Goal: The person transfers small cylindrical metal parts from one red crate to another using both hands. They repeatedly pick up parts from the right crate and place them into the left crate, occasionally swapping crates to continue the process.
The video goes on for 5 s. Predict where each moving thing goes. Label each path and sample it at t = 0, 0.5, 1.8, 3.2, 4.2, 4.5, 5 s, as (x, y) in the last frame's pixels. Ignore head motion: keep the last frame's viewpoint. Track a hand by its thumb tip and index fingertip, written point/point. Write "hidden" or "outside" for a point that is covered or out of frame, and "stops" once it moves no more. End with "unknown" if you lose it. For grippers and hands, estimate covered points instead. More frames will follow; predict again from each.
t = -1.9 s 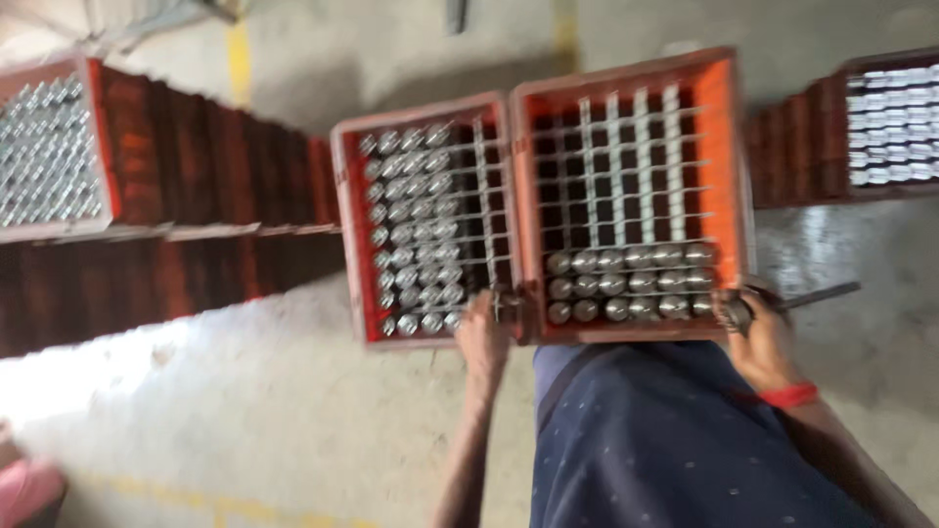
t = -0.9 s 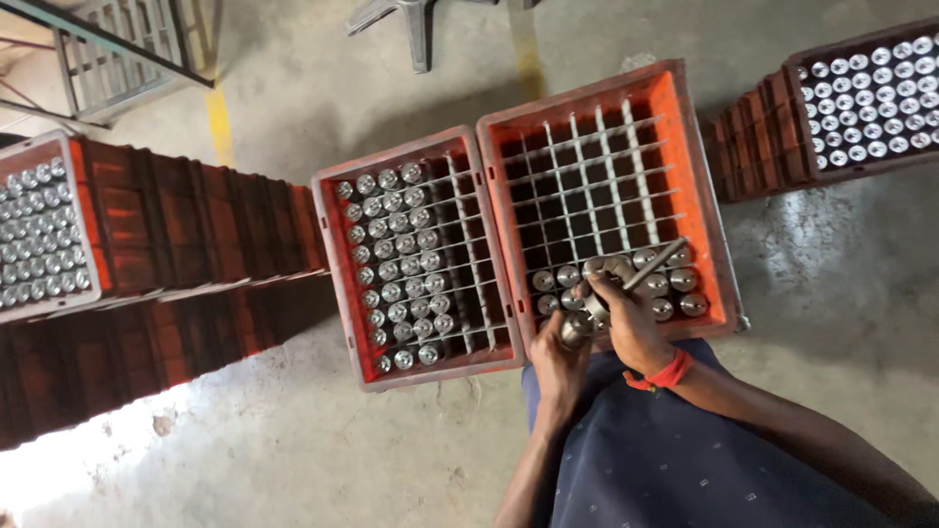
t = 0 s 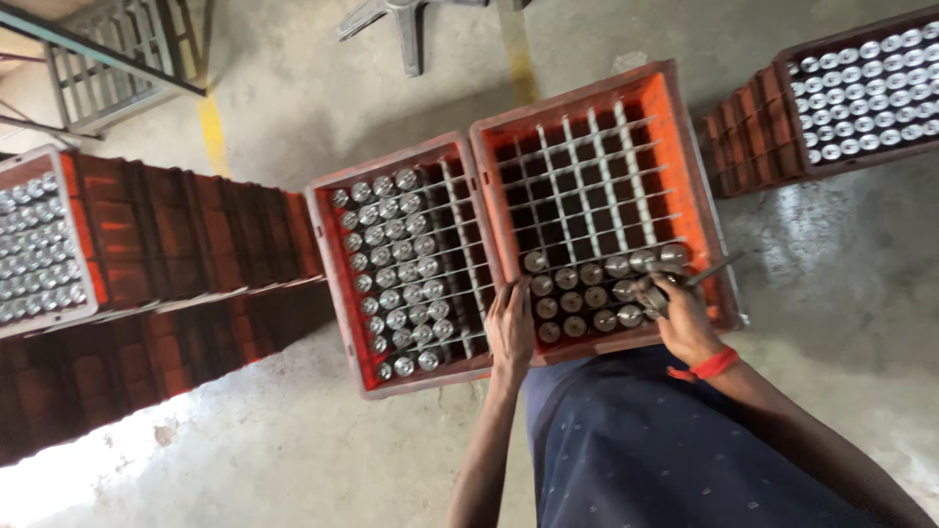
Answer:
metal gauge tool with long handle: (687, 285) (667, 289) (716, 272) (624, 264) (690, 274) (674, 280) (657, 274)
shiny metal cylinder: (443, 329) (437, 341) (564, 290) (552, 257) stops
shiny metal cylinder: (439, 309) (439, 309) (439, 309) (542, 324) (557, 250) (576, 252) (576, 252)
left hand: (525, 292)/(525, 278) (458, 338)/(432, 329) (569, 295)/(541, 268) (557, 318)/(544, 304) (550, 282)/(552, 242) (381, 262)/(331, 244) (504, 267)/(493, 246)
right hand: (665, 276)/(658, 270) (632, 288)/(628, 285) (684, 267)/(677, 262) (595, 278)/(583, 268) (676, 265)/(669, 254) (676, 259)/(673, 240) (626, 264)/(619, 259)

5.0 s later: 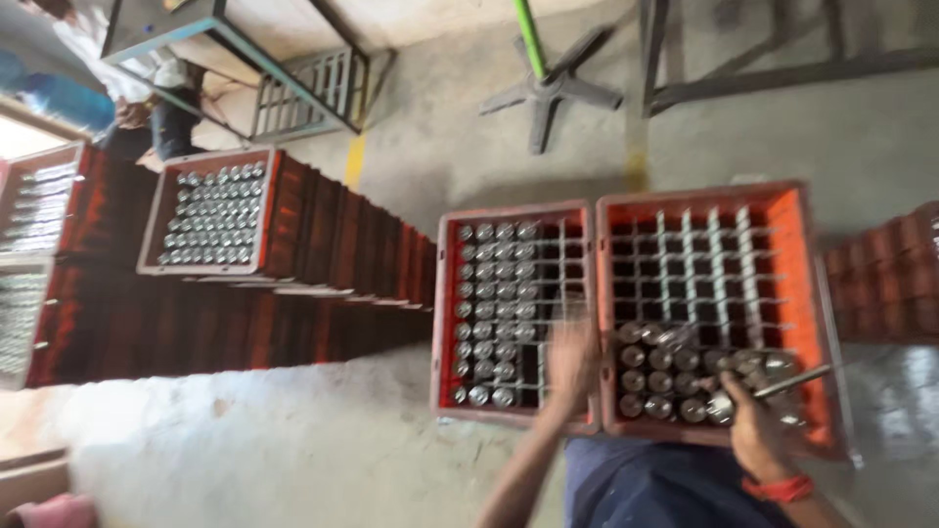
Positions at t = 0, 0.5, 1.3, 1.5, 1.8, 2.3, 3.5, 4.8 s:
metal gauge tool with long handle: (763, 392) (822, 424) (790, 432) (744, 409) (755, 404) (815, 434) (797, 412) (894, 388)
shiny metal cylinder: (525, 330) (525, 330) (531, 362) (614, 393) (698, 439) (764, 462) (719, 341) (719, 341)
shiny metal cylinder: (525, 309) (525, 309) (525, 309) (525, 309) (525, 309) (525, 309) (527, 315) (732, 370)
left hand: (597, 340)/(590, 317) (657, 387)/(656, 360) (520, 392)/(519, 351) (644, 395)/(636, 390) (725, 461)/(702, 443) (778, 489)/(756, 467) (539, 319)/(523, 301) (719, 396)/(711, 353)
right hand: (728, 372)/(721, 365) (782, 412)/(776, 401) (749, 416)/(745, 405) (701, 405)/(696, 395) (705, 393)/(699, 387) (760, 420)/(752, 414) (766, 392)/(744, 396) (849, 363)/(842, 355)

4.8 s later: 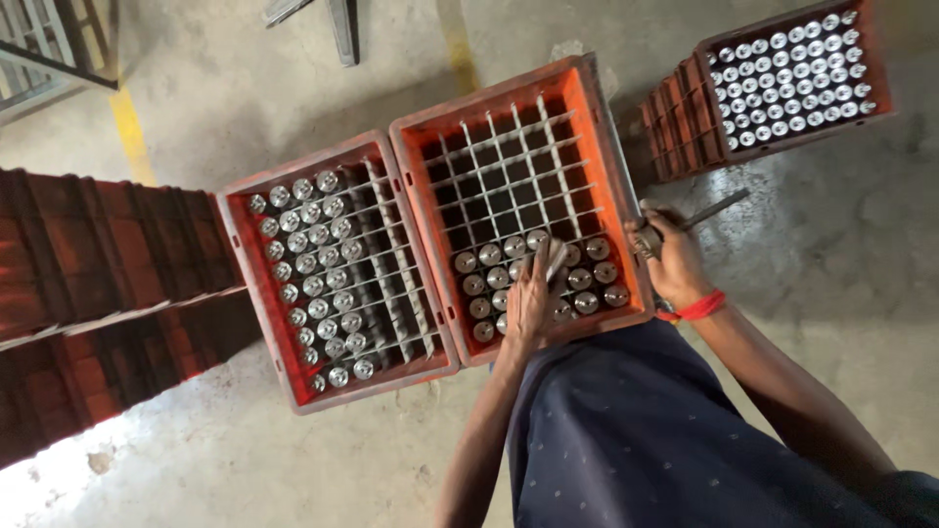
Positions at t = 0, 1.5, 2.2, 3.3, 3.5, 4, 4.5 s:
metal gauge tool with long handle: (684, 224) (618, 281) (648, 265) (593, 304) (611, 301) (600, 287) (605, 298)
shiny metal cylinder: (556, 258) (562, 231) stops
shiny metal cylinder: (352, 249) (369, 285) (607, 314) (586, 229) stops
shiny metal cylinder: (342, 227) (342, 227) (342, 227) (349, 219) (350, 222) (489, 311) (575, 340)
left hand: (559, 278)/(545, 241) (400, 288)/(390, 260) (626, 335)/(610, 312) (358, 220)/(333, 203) (368, 221)/(349, 207) (521, 308)/(506, 302) (591, 352)/(573, 332)
right hand: (650, 213)/(645, 207) (593, 274)/(580, 270) (616, 269)/(607, 260) (596, 273)/(579, 271) (592, 293)/(582, 295) (572, 285)/(561, 279) (565, 302)/(558, 300)

